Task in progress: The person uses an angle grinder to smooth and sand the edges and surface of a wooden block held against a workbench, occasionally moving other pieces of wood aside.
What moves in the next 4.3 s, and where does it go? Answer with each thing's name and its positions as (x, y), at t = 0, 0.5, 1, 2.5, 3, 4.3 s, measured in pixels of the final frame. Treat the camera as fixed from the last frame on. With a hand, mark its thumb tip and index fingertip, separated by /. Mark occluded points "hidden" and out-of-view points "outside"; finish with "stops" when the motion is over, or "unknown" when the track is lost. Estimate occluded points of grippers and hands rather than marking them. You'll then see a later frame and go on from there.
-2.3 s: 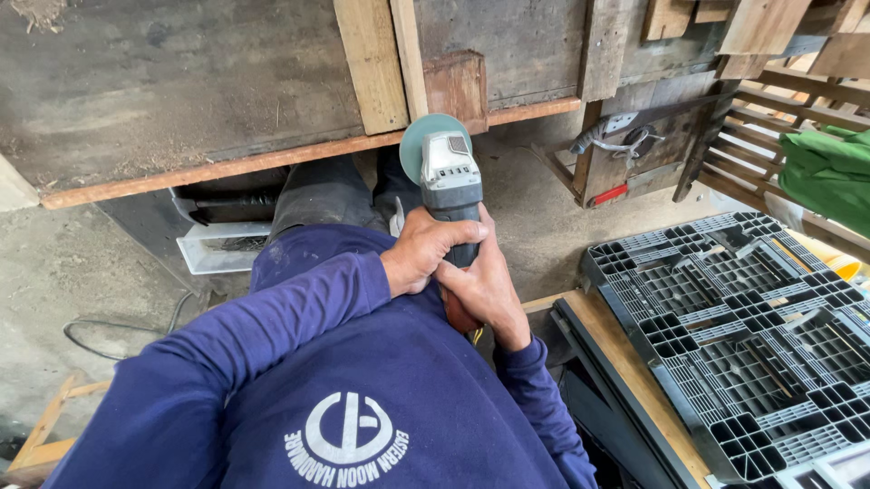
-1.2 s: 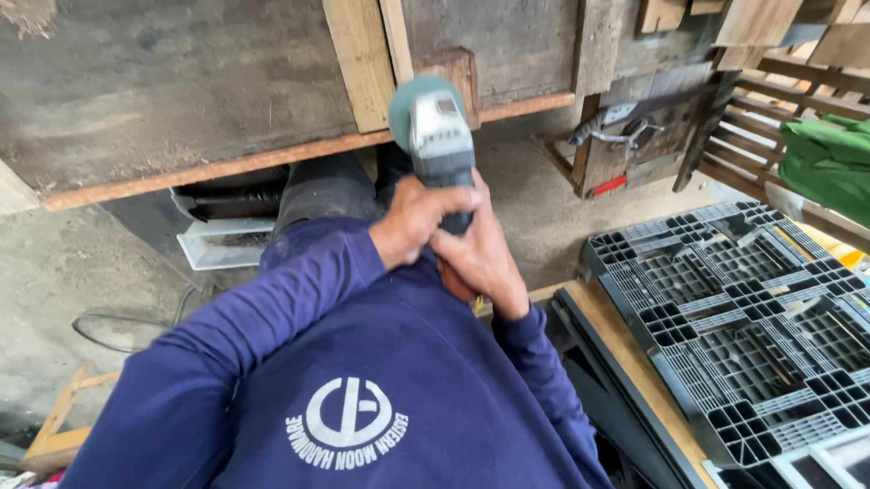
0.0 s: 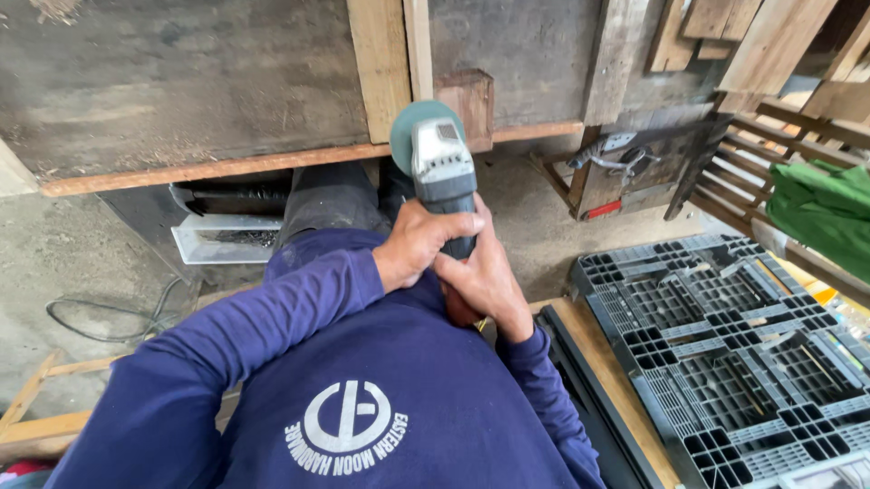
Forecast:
angle grinder: (447, 196) (471, 198) (474, 182) (467, 189) (455, 204) (452, 193)
left hand: (473, 220)/(476, 213) (496, 221)/(497, 210) (495, 209)/(498, 204) (486, 214)/(495, 206) (476, 227)/(483, 215) (475, 214)/(480, 209)
right hand: (433, 254)/(464, 186) (446, 252)/(486, 187) (450, 235)/(483, 178) (450, 245)/(481, 183) (434, 254)/(476, 190) (434, 247)/(469, 182)

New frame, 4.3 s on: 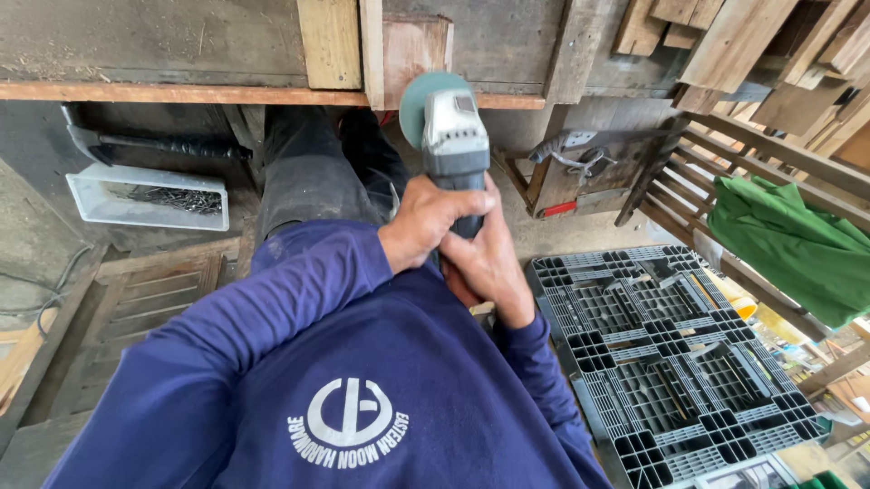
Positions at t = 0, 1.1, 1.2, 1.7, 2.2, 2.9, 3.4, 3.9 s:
angle grinder: (458, 174) (469, 164) (476, 142) (485, 137) (453, 151) (444, 133) (434, 131) (447, 35)
left hand: (482, 198)/(484, 194) (496, 185)/(497, 176) (495, 169)/(495, 175) (503, 166)/(510, 154) (475, 181)/(484, 166) (470, 160)/(476, 146) (461, 150)/(465, 145) (475, 63)/(480, 54)
right hand: (436, 229)/(475, 165) (442, 213)/(475, 146) (456, 202)/(483, 145) (452, 190)/(506, 127) (434, 214)/(479, 139) (426, 196)/(473, 118) (418, 192)/(457, 111) (422, 111)/(470, 19)

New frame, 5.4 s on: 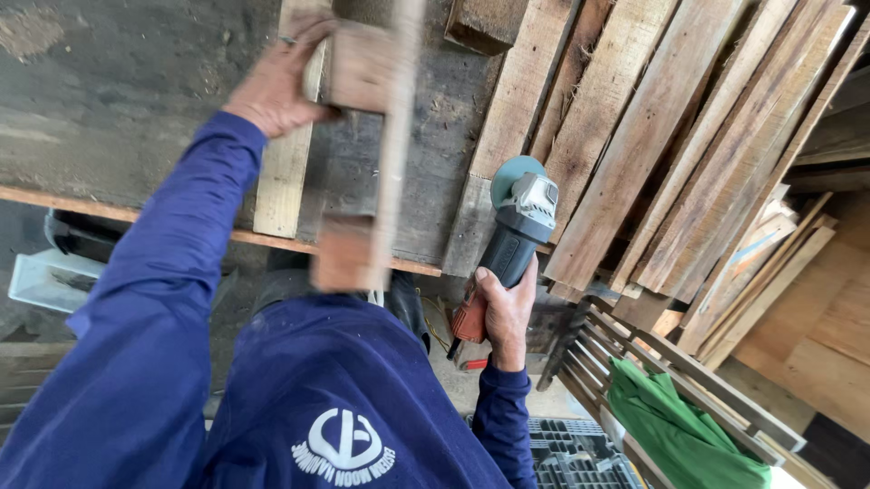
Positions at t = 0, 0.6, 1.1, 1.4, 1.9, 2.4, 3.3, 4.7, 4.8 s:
angle grinder: (511, 249) (483, 239) (513, 242) (520, 241) (441, 222) (373, 176) (373, 165) stops
wooden plank with attached blocks: (378, 143) (322, 117) (391, 121) (369, 125) (316, 99) stops
left hand: (333, 126)/(323, 33) (349, 136)/(316, 114) (393, 175)/(383, 139) (378, 175)/(360, 136) (409, 235)/(401, 229) (389, 201)/(396, 190) (393, 187)/(396, 174) (392, 172)/(401, 168) (394, 172)/(403, 165)
right hand: (483, 270)/(510, 244) (453, 263)/(482, 236) (485, 267)/(512, 240) (491, 266)/(520, 234) (414, 259)/(453, 210) (349, 228)/(396, 169) (347, 217)/(397, 160) (359, 214)/(393, 143) (358, 214)/(392, 143)

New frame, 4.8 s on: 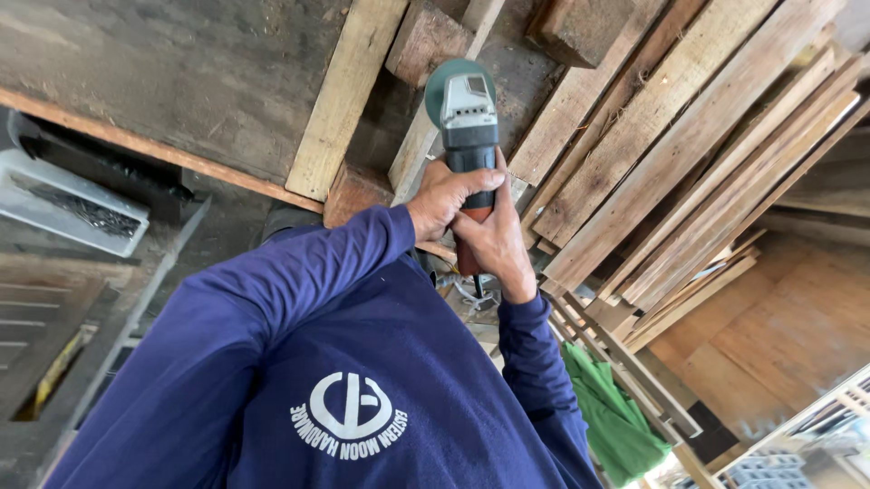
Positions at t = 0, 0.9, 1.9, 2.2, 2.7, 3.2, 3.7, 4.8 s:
angle grinder: (472, 158) (475, 157) (469, 154) (471, 156) (472, 154) (482, 137) (486, 112) (466, 132)
left hand: (495, 175)/(495, 166) (500, 169)/(497, 160) (496, 176)/(490, 172) (499, 180)/(491, 175) (501, 170)/(492, 164) (511, 163)/(503, 154) (510, 140)/(501, 138) (499, 146)/(491, 130)
right hand: (449, 212)/(498, 144) (463, 217)/(498, 140) (458, 214)/(496, 145) (461, 218)/(485, 164) (461, 218)/(500, 150) (464, 197)/(507, 131) (469, 178)/(514, 112) (449, 193)/(497, 106)

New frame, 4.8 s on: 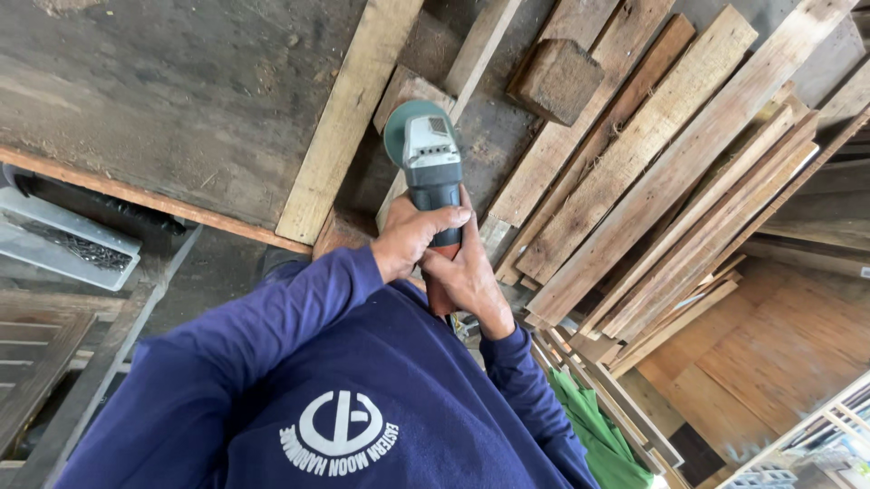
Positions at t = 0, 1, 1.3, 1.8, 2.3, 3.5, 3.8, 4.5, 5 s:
angle grinder: (435, 194) (412, 201) (410, 197) (415, 193) (431, 198) (443, 201) (439, 174) (433, 184) (435, 236)
left hand: (464, 207)/(459, 191) (438, 219)/(436, 206) (433, 215)/(432, 208) (436, 224)/(434, 215) (451, 219)/(450, 208) (461, 226)/(463, 213) (459, 195)/(457, 189) (458, 208)/(449, 195) (453, 265)/(447, 251)
right hand: (419, 248)/(461, 173) (398, 259)/(442, 189) (399, 259)/(441, 194) (400, 255)/(437, 196) (407, 249)/(456, 191) (414, 254)/(471, 198) (415, 227)/(462, 166) (413, 244)/(457, 183) (405, 290)/(449, 241)

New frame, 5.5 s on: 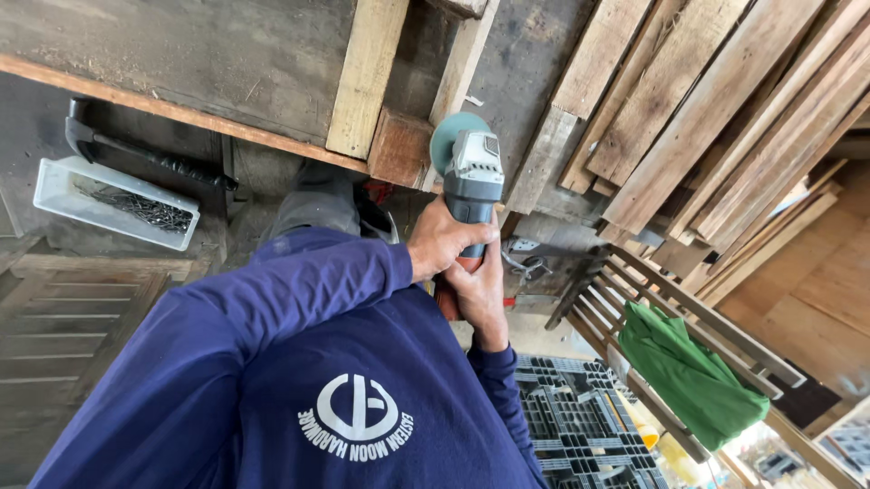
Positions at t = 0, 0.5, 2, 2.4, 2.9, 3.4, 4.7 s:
angle grinder: (470, 204) (455, 99) (420, 223) (412, 222) (421, 197) (421, 209) (416, 184)
left hand: (493, 229)/(489, 207) (483, 129)/(481, 113) (443, 245)/(440, 224) (438, 241)/(431, 219) (442, 226)/(431, 207) (445, 232)/(439, 211) (438, 209)/(435, 194)
right hand: (443, 256)/(483, 204) (431, 170)/(488, 94) (400, 276)/(447, 217) (393, 271)/(435, 209) (397, 256)/(437, 201) (398, 260)/(441, 199) (398, 243)/(439, 179)

